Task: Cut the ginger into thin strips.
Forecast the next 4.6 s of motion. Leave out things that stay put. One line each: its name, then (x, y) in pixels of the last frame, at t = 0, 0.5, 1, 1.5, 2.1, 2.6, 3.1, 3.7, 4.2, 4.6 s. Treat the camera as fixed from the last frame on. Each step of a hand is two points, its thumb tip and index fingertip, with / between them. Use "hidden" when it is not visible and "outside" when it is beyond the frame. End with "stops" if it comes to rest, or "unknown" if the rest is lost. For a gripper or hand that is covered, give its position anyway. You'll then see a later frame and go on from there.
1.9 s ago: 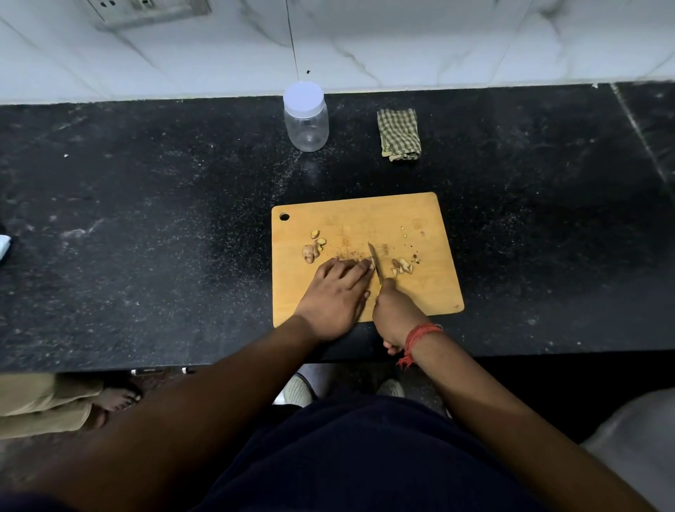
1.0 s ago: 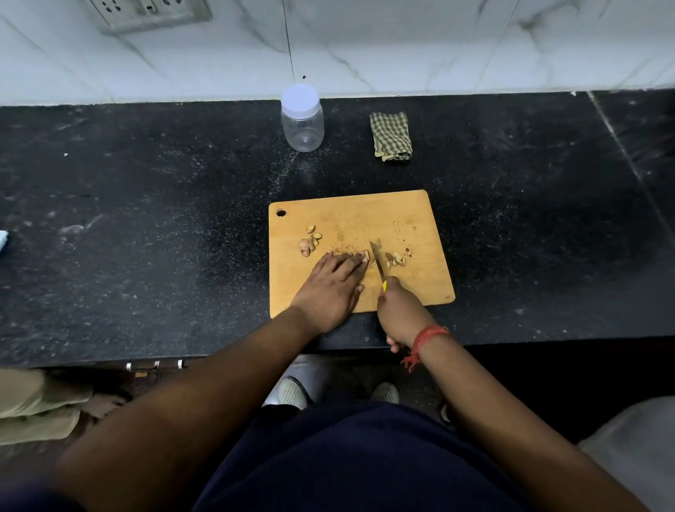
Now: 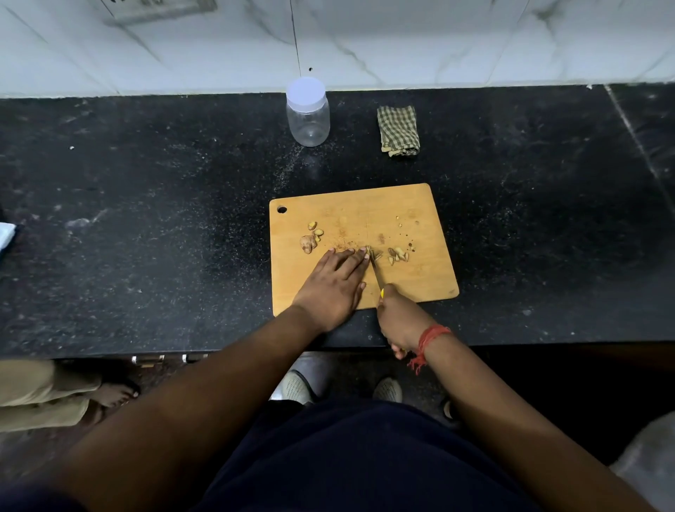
yellow-handled knife: (380, 285) (385, 280) (378, 274) (374, 275) (380, 289) (414, 279) (443, 255) (436, 262) (445, 258) (445, 257)
left hand: (362, 283)/(363, 256) (361, 283)/(362, 256) (361, 283)/(361, 257) (360, 282)/(360, 256) (359, 282)/(360, 255) (366, 286)/(368, 259) (400, 279)/(402, 247) (386, 274)/(384, 252) (414, 275)/(410, 253) (417, 284)/(419, 256)
right hand: (383, 307)/(376, 295) (385, 298)/(381, 293) (380, 293)/(375, 278) (378, 296)/(372, 278) (383, 314)/(382, 308) (407, 292)/(405, 298) (432, 267)/(427, 273) (433, 274)/(431, 273) (441, 269)/(439, 274) (439, 269)/(437, 274)

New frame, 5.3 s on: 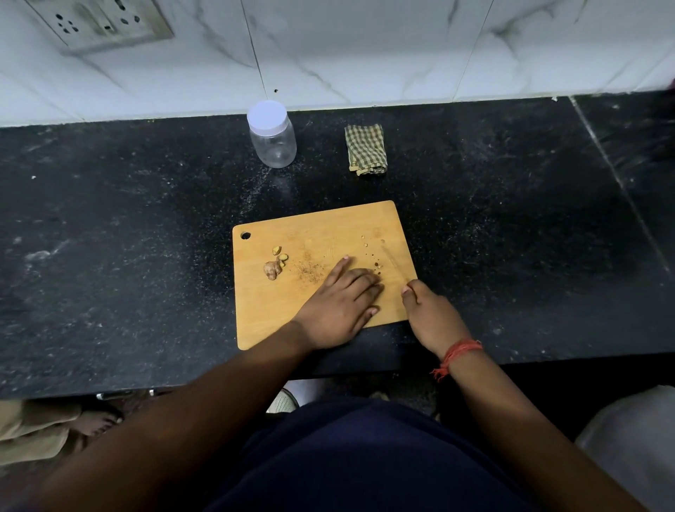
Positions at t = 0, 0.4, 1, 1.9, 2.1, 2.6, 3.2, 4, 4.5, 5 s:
yellow-handled knife: (403, 278) (401, 289) (394, 289) (404, 271) (393, 273) (384, 272) (399, 284) (382, 266) (363, 263) (362, 264)
left hand: (377, 307)/(379, 283) (362, 296)/(354, 267) (362, 290)/(351, 271) (382, 299)/(379, 274) (377, 300)/(371, 278) (360, 295)/(351, 261) (358, 296)/(346, 260) (297, 267)/(284, 245) (280, 271)/(270, 258) (284, 268)/(280, 257)
right hand: (403, 287)/(403, 293) (403, 297)/(403, 288) (399, 296)/(396, 290) (414, 282)/(409, 271) (402, 282)/(397, 273) (391, 280)/(390, 279) (403, 295)/(403, 295) (388, 275)/(388, 279) (368, 273)/(365, 274) (367, 272)/(365, 274)

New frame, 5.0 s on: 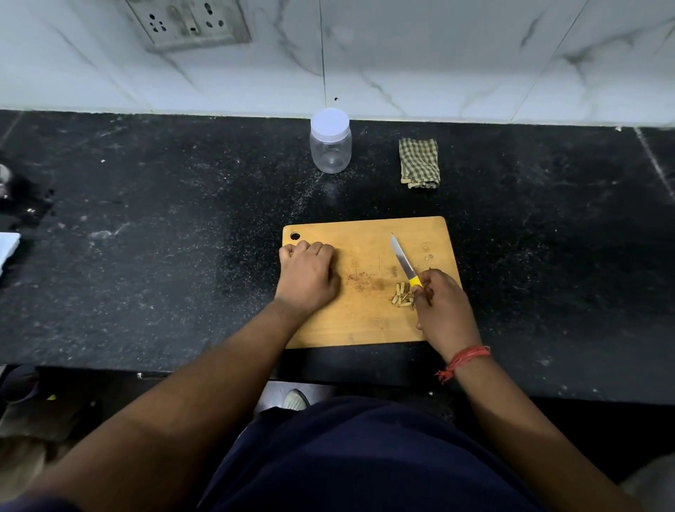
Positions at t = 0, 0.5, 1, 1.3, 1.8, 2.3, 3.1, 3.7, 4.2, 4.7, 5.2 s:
yellow-handled knife: (412, 277) (412, 276) (411, 278) (407, 278) (407, 277) (406, 279) (406, 280) (402, 282) (393, 284) (377, 287) (376, 287)
ginger slice: (325, 253) (325, 253) (325, 253) (325, 253) (345, 267) (351, 274) stops
left hand: (332, 272)/(328, 261) (365, 275)/(358, 270) (307, 248)/(308, 243) (323, 252)/(328, 244) (343, 270)/(348, 266) (353, 278)/(357, 263) (356, 279)/(359, 265) (355, 278)/(357, 265) (347, 292)/(346, 269) (345, 307)/(347, 276) (343, 304)/(349, 276)
right hand: (417, 285)/(415, 287) (417, 286)/(415, 286) (417, 288)/(414, 288) (414, 287)/(411, 288) (413, 287)/(411, 288) (410, 288)/(409, 289) (412, 290)/(410, 288) (407, 291)/(405, 291) (399, 289)/(396, 289) (396, 289)/(389, 289) (386, 297)/(387, 298)

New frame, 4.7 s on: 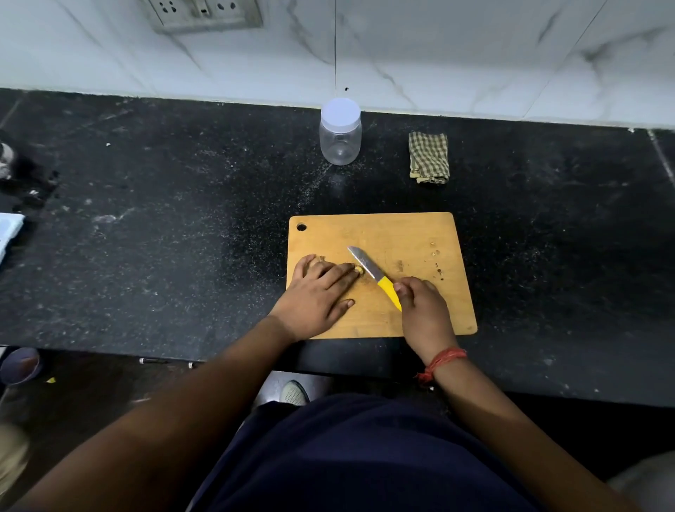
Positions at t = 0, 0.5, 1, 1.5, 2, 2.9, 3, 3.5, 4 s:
yellow-handled knife: (383, 281) (383, 281) (368, 278) (366, 279) (364, 279) (365, 279) (365, 282) (373, 307) (383, 309)
right hand: (402, 283)/(395, 283) (393, 291)/(394, 292) (376, 304)/(373, 273) (375, 307)/(374, 282) (374, 304)/(371, 288) (376, 308)/(370, 290) (377, 313)/(371, 297) (383, 336)/(380, 329) (386, 337)/(384, 327)

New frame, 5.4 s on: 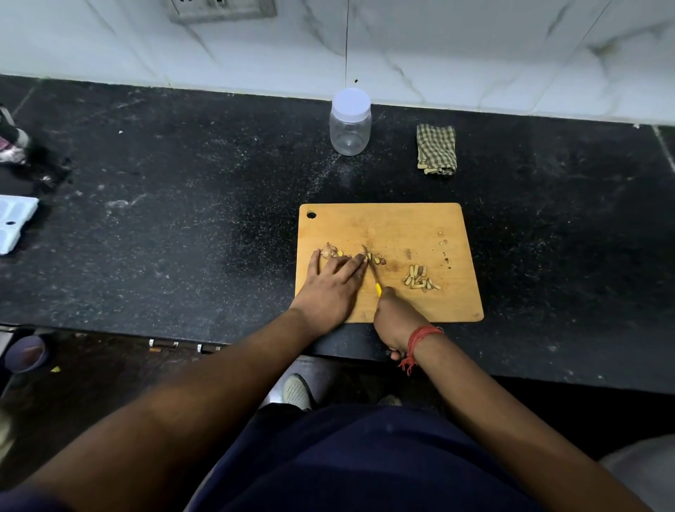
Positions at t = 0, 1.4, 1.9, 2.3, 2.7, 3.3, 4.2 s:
yellow-handled knife: (378, 283) (413, 291) (447, 279) (437, 269) (422, 259) (395, 254) (405, 265)
ginger slice: (367, 258) (380, 262) hidden hidden hidden hidden hidden
ginger slice: (367, 257) (380, 261) hidden hidden hidden hidden hidden
left hand: (352, 290)/(362, 259) (366, 293)/(373, 262) (404, 295)/(402, 261) (409, 297)/(405, 262) (341, 263)/(333, 237) (345, 259)/(340, 251) (367, 264)/(359, 251)
right hand: (386, 315)/(382, 292) (409, 313)/(402, 305) (438, 296)/(432, 299) (429, 289)/(424, 288) (414, 278)/(410, 277) (387, 272)/(385, 277) (396, 280)/(395, 279)

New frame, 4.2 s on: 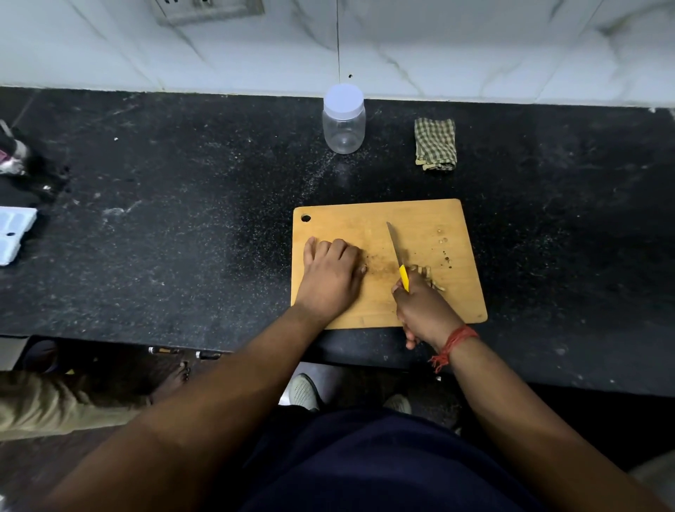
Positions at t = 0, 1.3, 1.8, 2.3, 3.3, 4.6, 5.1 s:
yellow-handled knife: (402, 267) (381, 300) (393, 321) (443, 289) (404, 268) (387, 270) (384, 275)
knobby ginger chunk: (327, 256) (327, 256) (327, 256) (327, 256) (342, 263) (355, 267) (357, 267)
left hand: (362, 266)/(355, 253) (358, 293)/(356, 274) (359, 294)/(359, 271) (407, 308)/(405, 279) (349, 267)/(340, 253) (359, 275)/(350, 256) (367, 275)/(348, 256)
right hand: (392, 283)/(392, 281) (389, 325)/(385, 319) (398, 344)/(393, 339) (431, 310)/(429, 313) (397, 289)/(395, 295) (385, 282)/(382, 282) (382, 286)/(376, 282)

